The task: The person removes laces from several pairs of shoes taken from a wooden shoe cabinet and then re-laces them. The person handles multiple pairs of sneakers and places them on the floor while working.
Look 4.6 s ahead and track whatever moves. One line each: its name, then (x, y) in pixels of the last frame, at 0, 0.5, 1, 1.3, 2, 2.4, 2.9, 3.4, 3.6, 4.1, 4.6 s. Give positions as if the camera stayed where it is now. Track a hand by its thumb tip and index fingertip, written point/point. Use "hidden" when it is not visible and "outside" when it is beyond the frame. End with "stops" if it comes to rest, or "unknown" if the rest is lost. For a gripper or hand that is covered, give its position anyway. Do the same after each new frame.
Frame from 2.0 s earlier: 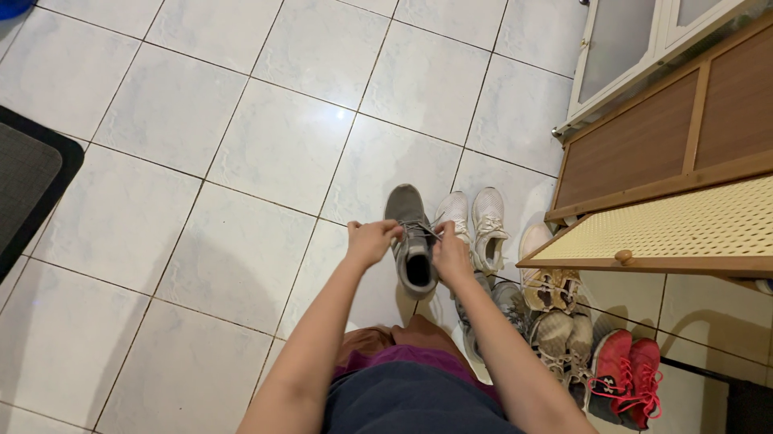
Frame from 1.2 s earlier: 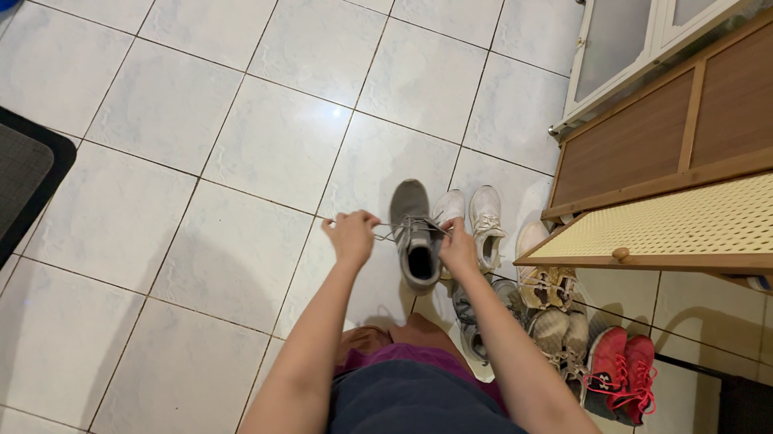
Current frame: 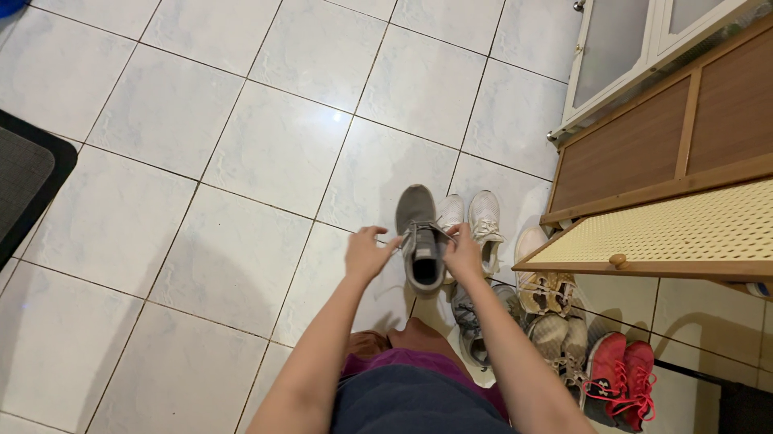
gray sneaker with white stripes: (419, 236) (408, 241) (414, 247) (412, 247) (414, 250) (416, 249) (402, 246) (406, 247) (412, 249) stops
left hand: (400, 241)/(384, 234) (378, 233)/(374, 223) (394, 237)/(394, 230) (391, 235)/(394, 230) (395, 241)/(403, 236) (400, 239)/(408, 235) (385, 238)/(391, 235) (387, 241)/(393, 236) (395, 243)/(402, 238) (388, 243)/(394, 237) (393, 245)/(400, 240)
right hand: (452, 241)/(454, 232) (441, 248)/(445, 238) (426, 243)/(425, 232) (427, 243)/(428, 238) (417, 245)/(419, 238) (417, 239)/(422, 233) (425, 242)/(435, 242) (461, 227)/(461, 223) (421, 240)/(422, 232) (470, 224)/(474, 222) (411, 242)/(412, 232)

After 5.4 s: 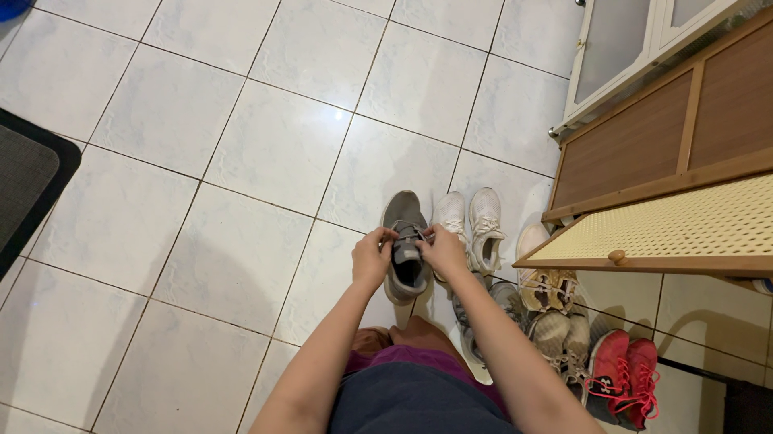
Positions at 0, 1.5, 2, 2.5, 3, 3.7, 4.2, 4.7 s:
gray sneaker with white stripes: (406, 245) (417, 240) (398, 243) (421, 241) (422, 240) (406, 237) (409, 237) (407, 229)
gray shoelace: (408, 233) (413, 230) (411, 233) (392, 239) (400, 239) (408, 227) (409, 226) (407, 221)
left hand: (389, 241)/(393, 235) (391, 239)/(394, 240) (412, 241)/(408, 241) (364, 244)/(360, 233) (381, 237)/(382, 238) (390, 243)/(381, 235) (391, 243)/(386, 230) (390, 242)/(386, 227)
right hand: (416, 243)/(427, 235) (441, 236)/(446, 234) (421, 243)/(425, 239) (443, 238)/(447, 236) (444, 239)/(449, 237) (429, 242)/(434, 235) (420, 241)/(427, 236) (405, 251)/(401, 240)

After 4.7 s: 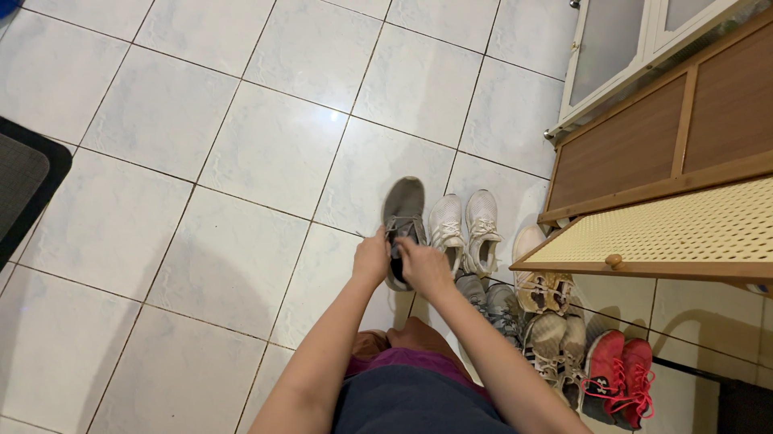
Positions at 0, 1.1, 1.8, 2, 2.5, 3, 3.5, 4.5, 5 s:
gray sneaker with white stripes: (405, 230) (411, 245) (404, 249) (396, 249) (411, 252) (404, 251) (412, 249) (403, 244) (393, 246)
gray shoelace: (405, 222) (405, 218) (404, 228) (426, 219) (412, 222) (426, 224) (414, 228) (430, 228) (418, 230)
left hand: (387, 243)/(383, 228) (389, 248)/(394, 231) (383, 251)/(391, 231) (371, 255)/(378, 232) (388, 252)/(401, 231) (380, 253)/(390, 231) (391, 246)/(403, 226) (378, 245)/(382, 227) (414, 239)/(402, 239)
right hand: (403, 253)/(398, 242) (427, 226)/(421, 214) (425, 221)/(420, 226) (467, 203)/(460, 202) (419, 233)/(412, 226) (467, 217)/(463, 210) (415, 231)/(417, 223) (421, 243)/(429, 239) (416, 250)/(417, 242)

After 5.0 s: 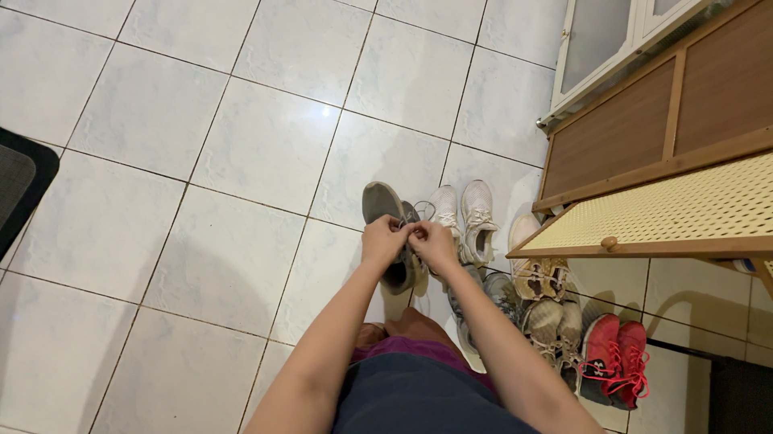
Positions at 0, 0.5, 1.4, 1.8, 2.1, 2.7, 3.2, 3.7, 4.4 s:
gray sneaker with white stripes: (389, 234) (397, 227) (373, 222) (371, 240) (392, 239) (392, 237) (374, 238) (359, 231) (369, 227)
left hand: (410, 226)/(397, 226) (399, 222)/(395, 222) (382, 224)/(373, 224) (379, 231)/(369, 229) (396, 228)/(389, 226) (395, 229)/(388, 226) (379, 226)/(373, 224) (371, 230)/(365, 225) (380, 233)/(375, 228)
right hand: (412, 237)/(413, 229) (410, 227)/(409, 206) (429, 204)/(430, 206) (441, 200)/(444, 189) (414, 216)/(415, 215) (419, 220)/(416, 195) (451, 187)/(447, 186) (428, 216)/(422, 207) (415, 230)/(411, 222)

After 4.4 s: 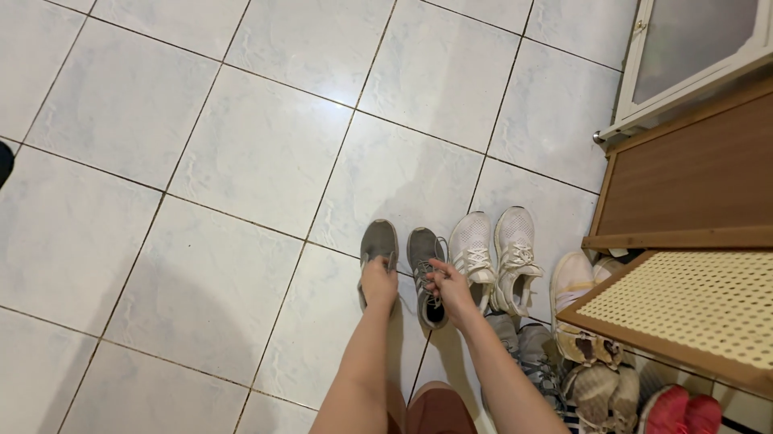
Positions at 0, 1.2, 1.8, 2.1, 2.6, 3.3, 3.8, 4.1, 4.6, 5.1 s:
gray sneaker with white stripes: (379, 259) (384, 285) (374, 286) (381, 283) (378, 272) (389, 285) (378, 281) stops
gray sneaker with white stripes: (426, 275) (426, 275) (426, 275) (426, 275) (426, 275) (426, 275) (434, 273) (444, 266) (461, 262) (439, 274)
gray shoelace: (423, 259) (414, 277) (327, 275) (337, 284) (348, 275) stops
gray shoelace: (425, 272) (425, 272) (425, 272) (425, 272) (425, 272) (425, 272) (438, 279) (448, 274) (464, 269) (446, 280)
left hand: (394, 272)/(387, 263) (376, 286)/(380, 299) (298, 292)/(312, 291) (327, 298)/(331, 294) (370, 300)/(357, 282) (372, 322)/(365, 295) (439, 307)/(421, 283) (435, 302)/(426, 272) (448, 295)/(444, 263) (434, 311)/(417, 278)
right hand: (436, 274)/(432, 261) (457, 235)/(450, 218) (365, 247)/(361, 249) (355, 246)/(350, 243) (375, 279)/(388, 254) (401, 316)/(398, 285) (452, 309)/(461, 280) (459, 305)/(465, 281) (473, 297)/(478, 277) (460, 309)/(466, 287)

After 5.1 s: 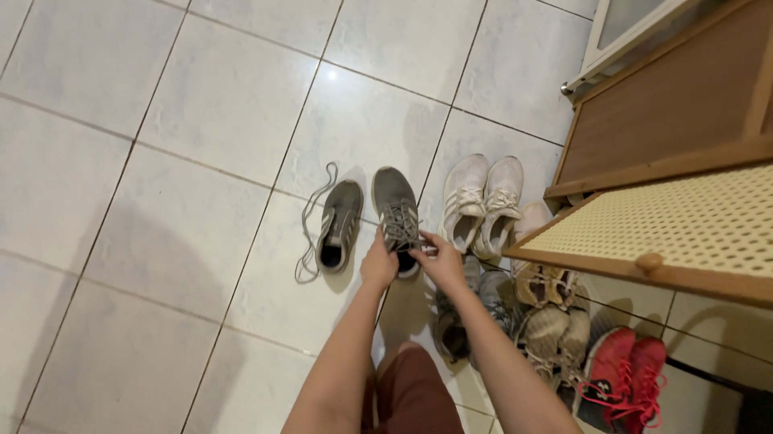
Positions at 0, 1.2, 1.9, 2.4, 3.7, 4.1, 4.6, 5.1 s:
gray sneaker with white stripes: (397, 221) (369, 267) (379, 267) (387, 272) (396, 257) stops
gray shoelace: (400, 224) (382, 264) (391, 267) (398, 267) (401, 254) (397, 263) (390, 278) (394, 268)
left hand: (392, 256)/(377, 226) (361, 289)/(353, 237) (392, 286)/(386, 277) (396, 278)/(390, 267) (397, 275)/(365, 232) (374, 289)/(380, 249) (386, 279)/(366, 240) (375, 282)/(369, 239)
right hand: (414, 252)/(423, 232) (434, 230)/(447, 208) (408, 274)/(414, 265) (407, 281)/(417, 270) (419, 283)/(426, 269) (433, 280)/(433, 266) (406, 285)/(408, 275) (421, 263)/(413, 264)

